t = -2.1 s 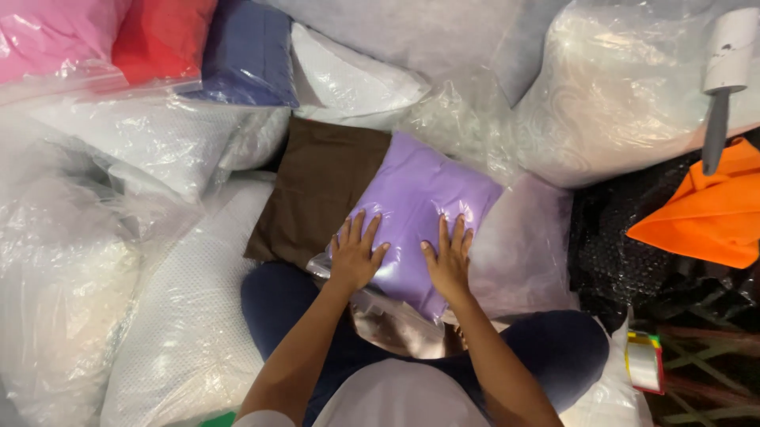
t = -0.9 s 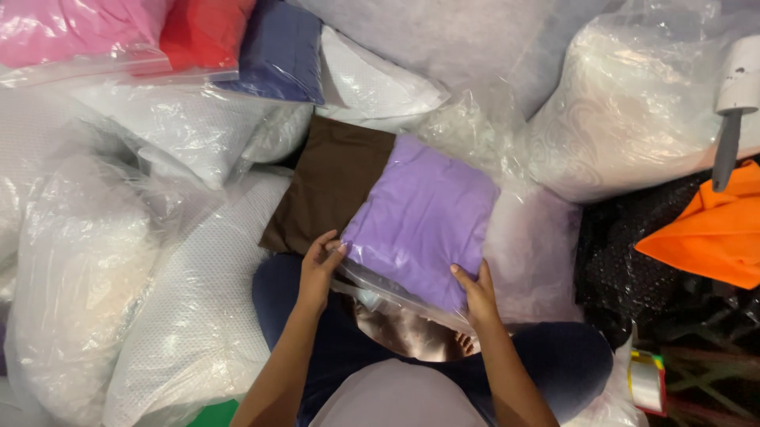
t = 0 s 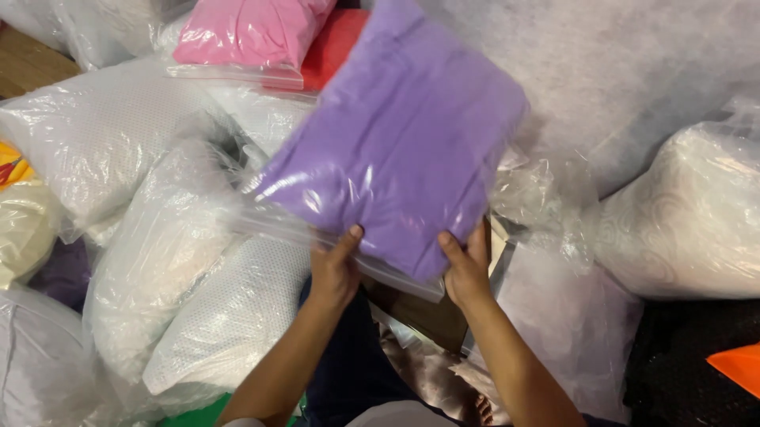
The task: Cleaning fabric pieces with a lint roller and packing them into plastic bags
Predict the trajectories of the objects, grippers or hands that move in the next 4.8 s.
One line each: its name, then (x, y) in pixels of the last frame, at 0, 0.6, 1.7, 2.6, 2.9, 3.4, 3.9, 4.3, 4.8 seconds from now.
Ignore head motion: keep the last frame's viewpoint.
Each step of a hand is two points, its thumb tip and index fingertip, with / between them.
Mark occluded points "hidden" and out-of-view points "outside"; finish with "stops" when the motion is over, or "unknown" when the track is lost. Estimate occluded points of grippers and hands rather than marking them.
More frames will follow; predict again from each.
purple cushion in clear plastic bag: (386, 145) (294, 2) outside hidden hidden hidden hidden hidden hidden
brown cushion cover: (425, 311) (425, 311) (425, 311) (425, 311) (458, 232) (454, 228) (455, 228) (471, 230) (464, 217)
magenta fabric piece: hidden hidden hidden hidden hidden (434, 298) (436, 297) (440, 291) (434, 254)
left hand: (359, 227)/(336, 194) (299, 35)/(248, 59) (266, 21)/(235, 42) (421, 330)/(440, 311) (432, 312)/(433, 307) (422, 273)/(422, 271) (417, 273)/(420, 266) (423, 277)/(437, 273) (398, 234)/(419, 216)
right hand: (444, 236)/(466, 200) (328, 83)/(360, 41) (304, 60)/(335, 16) (491, 353)/(492, 342) (474, 339)/(476, 330) (458, 319)/(466, 314) (446, 321)/(459, 314) (447, 303)/(453, 304) (439, 256)/(443, 248)

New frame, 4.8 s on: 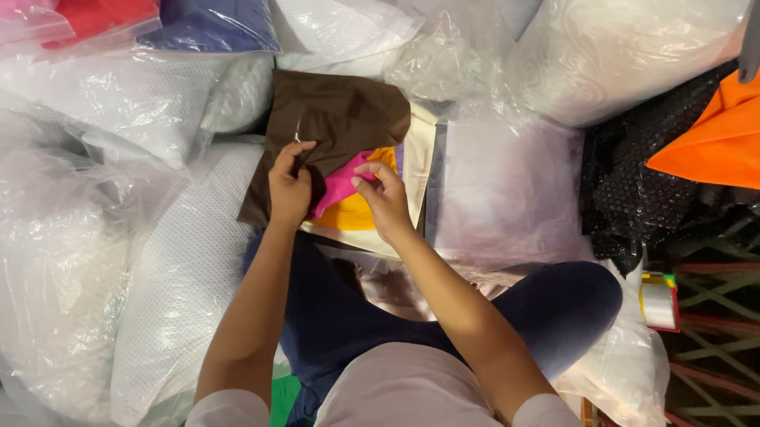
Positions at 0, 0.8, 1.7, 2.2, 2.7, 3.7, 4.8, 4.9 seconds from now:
brown cushion cover: (332, 128) (322, 127) (324, 134) (330, 136) (330, 131) (336, 159) (453, 182) (434, 179)
magenta fabric piece: (344, 180) (358, 186) (356, 190) (352, 198) (340, 198) (308, 142) (327, 167) (328, 160)
left hand: (304, 171)/(315, 143) (319, 179)/(331, 144) (319, 196)/(306, 156) (292, 203)/(288, 156) (271, 178)/(272, 159) (336, 186)/(333, 154) (265, 206)/(258, 202) (289, 198)/(288, 190)
right hand: (357, 178)/(357, 168) (389, 204)/(404, 194) (379, 199)/(383, 187) (386, 217)/(384, 201) (378, 223)/(386, 206) (354, 219)/(377, 172) (491, 172)/(528, 160) (470, 180)/(512, 152)

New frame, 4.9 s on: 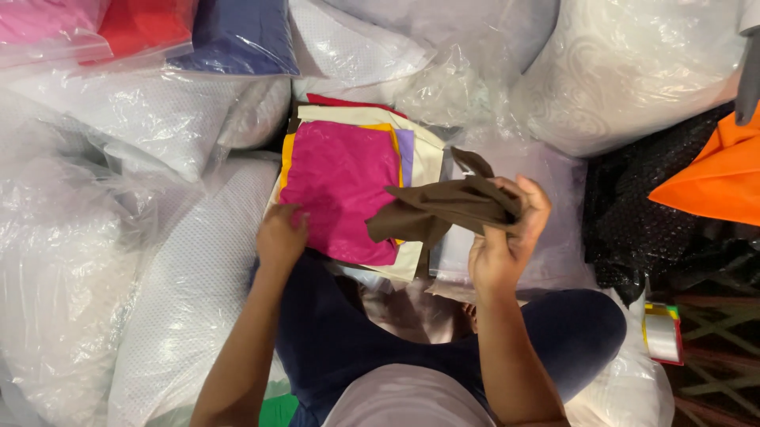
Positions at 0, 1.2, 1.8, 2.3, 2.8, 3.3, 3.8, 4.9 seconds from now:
brown cushion cover: (445, 204) (427, 157) (419, 159) (423, 163) (424, 170) (426, 173) (428, 175) (450, 153)
left hand: (302, 216)/(301, 208) (379, 187)/(370, 180) (440, 209)/(435, 184) (463, 214)/(468, 205) (426, 222)/(430, 211) (346, 228)/(353, 215) (351, 221)/(350, 213) (341, 181)/(346, 176)
right hand: (485, 209)/(526, 185) (488, 191)/(494, 181) (464, 202)/(473, 198) (475, 206)/(472, 210) (509, 201)/(511, 205) (545, 201)/(546, 203) (529, 199)/(539, 201) (567, 222)/(560, 231)

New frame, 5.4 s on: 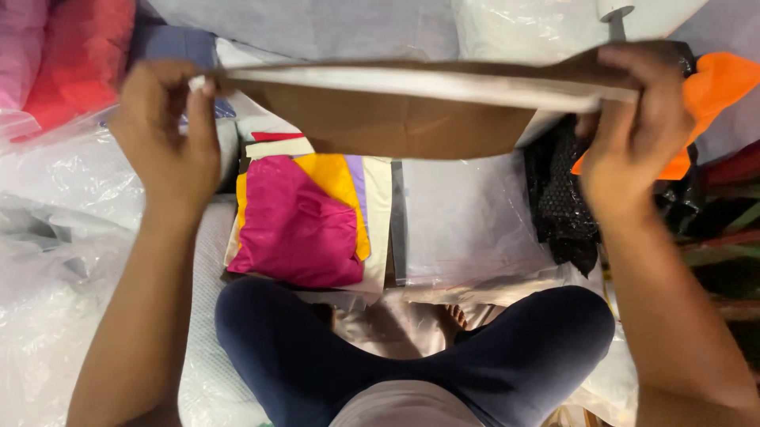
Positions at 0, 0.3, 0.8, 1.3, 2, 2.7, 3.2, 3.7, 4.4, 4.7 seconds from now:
brown cushion cover: (398, 113) (383, 199) (406, 110) (400, 210) (392, 222) (388, 218) (391, 219) (390, 220) stops
lint roller with grey handle: (615, 14) (615, 14) (615, 14) (615, 14) (615, 14) (617, 5) (623, 55) (539, 107) (502, 193) (457, 224)
left hand: (227, 91)/(222, 88) (277, 190)/(282, 188) (261, 75)/(257, 71) (297, 229)/(294, 220) (310, 243)/(303, 234) (352, 286)/(341, 285) (380, 295)/(377, 291) (379, 298)/(375, 293) (377, 298)/(372, 297) (378, 303)/(372, 301)
right hand: (579, 90)/(566, 78) (509, 193)/(501, 193) (567, 102)/(567, 92) (429, 320)/(435, 299) (415, 335)/(411, 326) (623, 49)/(635, 37) (655, 41)/(651, 54) (551, 167)/(556, 154) (499, 226)/(510, 226) (479, 250)/(483, 244)

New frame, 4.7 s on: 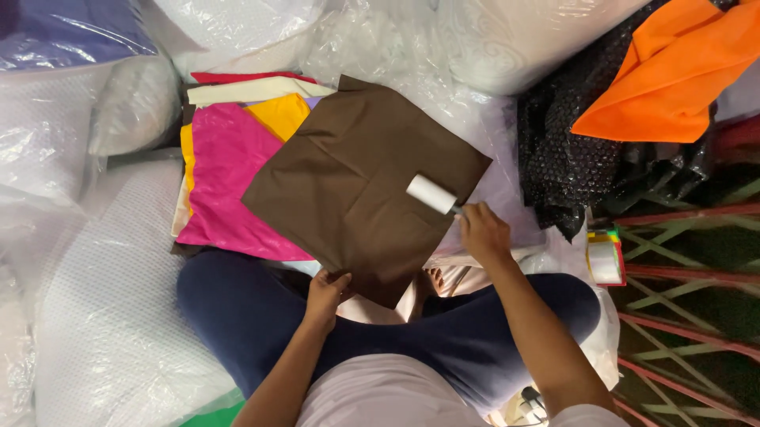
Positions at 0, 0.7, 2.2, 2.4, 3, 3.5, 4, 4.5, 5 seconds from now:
brown cushion cover: (366, 187) (371, 179) (387, 184) (380, 207) (394, 294) (344, 264) (346, 285) (302, 164) (340, 150)
lint roller with grey handle: (437, 198) (436, 168) (308, 93) (309, 137) (377, 222) (437, 265) (404, 245) (482, 122) (544, 127)
left hand: (353, 272)/(346, 268) (266, 213)/(249, 207) (317, 273)/(340, 250) (411, 319)/(425, 308) (401, 318)/(416, 312) (390, 359)/(408, 358) (295, 232)/(329, 228) (132, 14)/(140, 52) (251, 250)/(251, 244)
right hand: (462, 216)/(466, 209) (456, 193)/(462, 192) (314, 144)/(344, 136) (331, 210)/(358, 170) (391, 265)/(386, 253) (408, 305)/(396, 280) (402, 294)/(397, 253) (450, 154)/(463, 144) (503, 153)/(501, 143)

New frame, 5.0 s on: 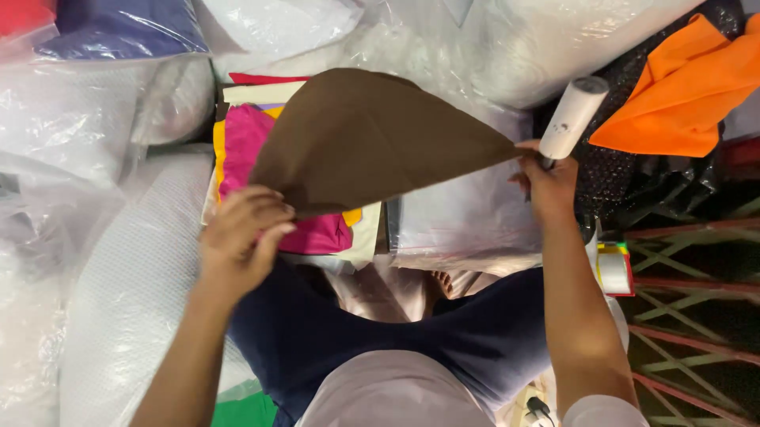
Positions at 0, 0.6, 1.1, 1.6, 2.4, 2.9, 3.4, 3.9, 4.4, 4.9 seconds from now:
brown cushion cover: (374, 142) (392, 170) (394, 172) (395, 169) (391, 177) (391, 177) (387, 181) (383, 188) stops
lint roller with grey handle: (568, 126) (507, 188) (505, 182) (381, 183) (414, 169) (415, 191) (402, 166) (405, 165) (467, 215) (611, 38)
left hand: (296, 222)/(295, 218) (371, 277)/(372, 278) (368, 279)/(371, 278) (367, 285)/(368, 279) (364, 284)/(362, 258) (341, 215)/(334, 215) (325, 208)/(323, 211) (318, 222)/(317, 223) (309, 222)/(307, 224) (307, 223)/(307, 224)
right hand: (520, 158)/(519, 147) (500, 213)/(511, 208) (499, 209)/(507, 211) (396, 206)/(400, 202) (412, 192)/(417, 192) (422, 213)/(431, 207) (419, 186)/(423, 179) (425, 187)/(430, 175) (489, 233)/(490, 225) (590, 95)/(611, 76)

